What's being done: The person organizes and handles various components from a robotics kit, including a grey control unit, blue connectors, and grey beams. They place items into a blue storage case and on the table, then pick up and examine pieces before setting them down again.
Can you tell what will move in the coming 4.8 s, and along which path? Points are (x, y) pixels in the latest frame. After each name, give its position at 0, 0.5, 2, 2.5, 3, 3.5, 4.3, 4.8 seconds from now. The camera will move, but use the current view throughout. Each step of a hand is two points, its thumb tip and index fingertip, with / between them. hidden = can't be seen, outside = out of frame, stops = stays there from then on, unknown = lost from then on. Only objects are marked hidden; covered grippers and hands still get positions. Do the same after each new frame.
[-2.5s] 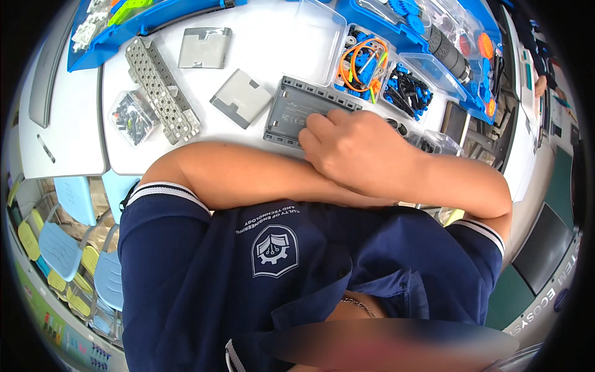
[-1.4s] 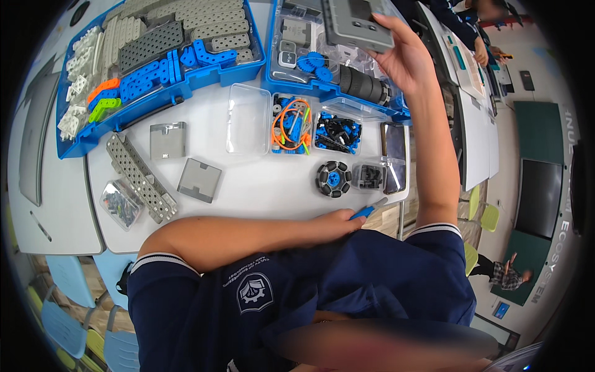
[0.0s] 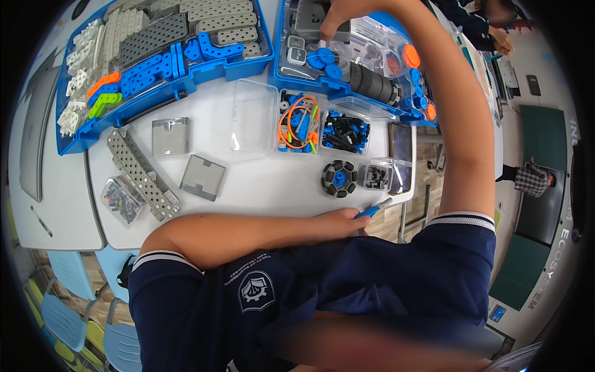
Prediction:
grey robot control unit with screen: (321, 19) (331, 16) (314, 24) (313, 20) (309, 21) (260, 15) (255, 3) (246, 0)
left hand: (368, 218)/(363, 228) (369, 219)/(363, 228) (373, 219)/(364, 229) (372, 218)/(363, 232) (370, 217)/(360, 228) (341, 203)/(338, 213) (339, 196)/(333, 203) (333, 192)/(328, 198)
right hand: (326, 33)/outside (303, 16)/outside (293, 15)/(320, 2) outside outside outside outside outside

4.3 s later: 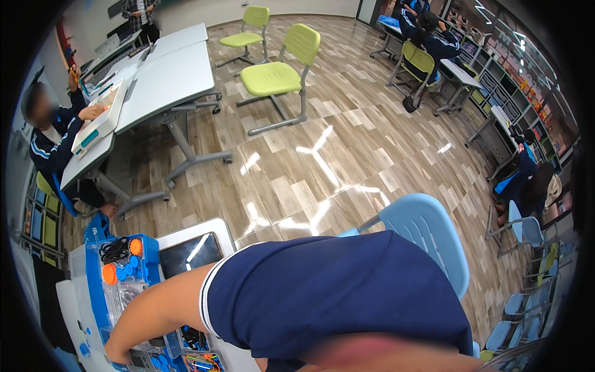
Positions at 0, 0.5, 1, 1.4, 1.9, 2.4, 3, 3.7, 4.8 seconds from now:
grey robot control unit with screen: (139, 359) (141, 364) (141, 363) (146, 355) (135, 337) (132, 331) (130, 330) (126, 324) (138, 367)
grey square motor: hidden hidden hidden hidden (273, 297) (271, 292) (272, 293) (271, 283) (273, 287)
left hand: (249, 289)/(260, 283) (248, 295)/(257, 288) (246, 301)/(253, 292) (247, 302)/(252, 291) (246, 283)/(266, 273) (246, 280)/(266, 276) (245, 282)/(265, 277) (245, 276)/(266, 267) (246, 277)/(265, 273)
right hand: (128, 362)/(124, 355) (126, 360)/(119, 354) (126, 360)/(122, 357) (130, 354)/(121, 351) (122, 344)/(118, 341) (117, 334)/(120, 336) (118, 337)/(117, 335) (114, 332)/(114, 329) (138, 360)/(129, 359)

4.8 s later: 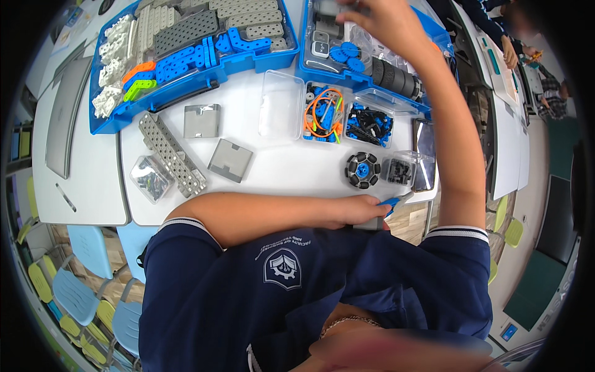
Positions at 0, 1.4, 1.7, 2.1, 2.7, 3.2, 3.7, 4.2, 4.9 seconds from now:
grey robot control unit with screen: (327, 7) (331, 15) (332, 13) (335, 10) (331, 12) (330, 12) outside (350, 3) (338, 11)
right hand: (341, 16)/(347, 5) (341, 36)/outside (337, 36)/outside (337, 33)/outside (333, 31)/outside (337, 39)/outside outside outside (319, 25)/outside

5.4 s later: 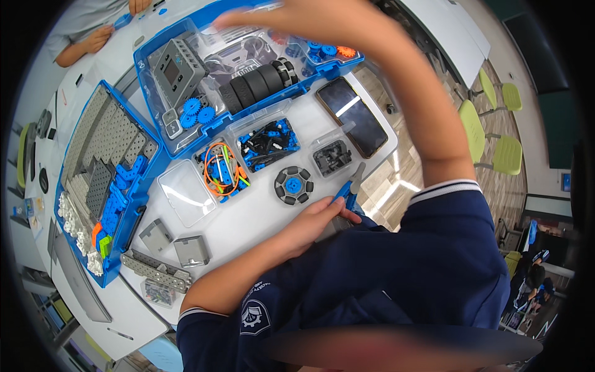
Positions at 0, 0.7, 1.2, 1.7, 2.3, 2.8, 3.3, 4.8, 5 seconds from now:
grey robot control unit with screen: (176, 71) (176, 71) (176, 71) (179, 73) hidden hidden hidden (239, 54) (232, 57)
left hand: (342, 197)/(354, 215) (345, 197)/(354, 214) (344, 195)/(352, 213) (349, 192)/(356, 211) (353, 192)/(360, 209) (354, 192)/(360, 209) (354, 192)/(359, 209) (354, 190)/(360, 208) (352, 190)/(361, 204)
right hand: (218, 42)/outside (523, 84)/(523, 78) (319, 89)/(323, 42) (188, 76)/(145, 51) outside outside outside (222, 67)/(237, 30) (268, 124)/(259, 98)

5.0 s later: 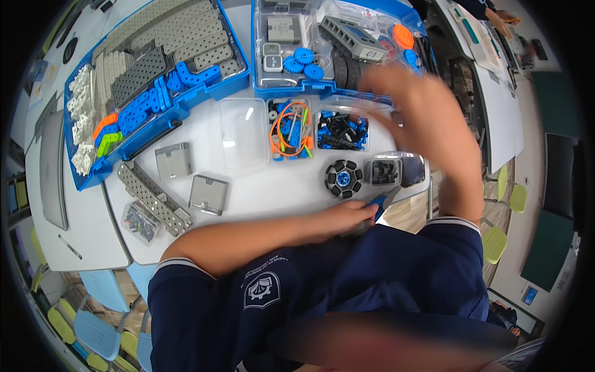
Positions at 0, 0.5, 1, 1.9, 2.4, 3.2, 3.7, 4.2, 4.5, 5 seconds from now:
grey robot control unit with screen: (353, 39) (353, 39) (353, 39) (353, 39) (351, 40) (358, 16) (289, 17) (287, 22) (291, 18) (300, 18)
grey square motor: hidden (356, 233) (398, 219) outside outside outside hidden hidden hidden hidden
left hand: (377, 207)/(376, 222) (373, 197)/(385, 208) (378, 203)/(381, 220) (380, 203)/(376, 222) stops
right hand: (366, 115)/(369, 90) (372, 242)/(360, 218) (398, 223)/(401, 199) outside (319, 26)/(348, 9) outside outside outside outside (485, 241)/(477, 156)

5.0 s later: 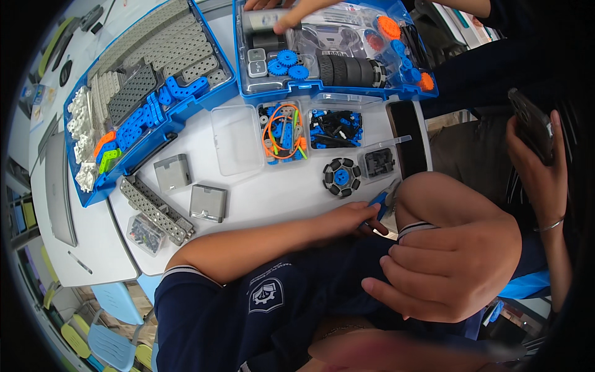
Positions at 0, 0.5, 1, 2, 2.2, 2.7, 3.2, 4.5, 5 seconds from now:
blue-handled pin pliers: (381, 199) (378, 200) (375, 203) (378, 197) (376, 202) (249, 112) (202, 139) (235, 158) (235, 158)
grey square motor: (173, 173) (173, 173) (173, 173) (173, 173) (173, 173) (173, 173) hidden (130, 154) (197, 99)
grey square motor: (208, 203) (208, 203) (208, 203) (208, 203) (208, 203) (208, 203) (208, 203) (207, 154) (227, 111)
clear hinged lid of small parts box: (237, 139) (237, 139) (237, 139) (237, 139) (237, 139) (237, 138) (236, 137) hidden (286, 126)
left hand: (378, 203)/(380, 218) (378, 199)/(377, 221) (382, 204)/(377, 226) (386, 205)/(389, 221) (385, 204)/(383, 217) (271, 163)/(249, 162) (199, 149)/(183, 137) (145, 163)/(121, 138) (175, 87)/(222, 74)
right hand: (490, 229)/(472, 136) (508, 217)/(496, 141) (498, 209)/(493, 144) (463, 203)/(471, 158) (420, 202)/(422, 161) (329, 136)/(325, 112) (243, 131)/(231, 118) (217, 180)/(204, 118) (234, 137)/(229, 76)

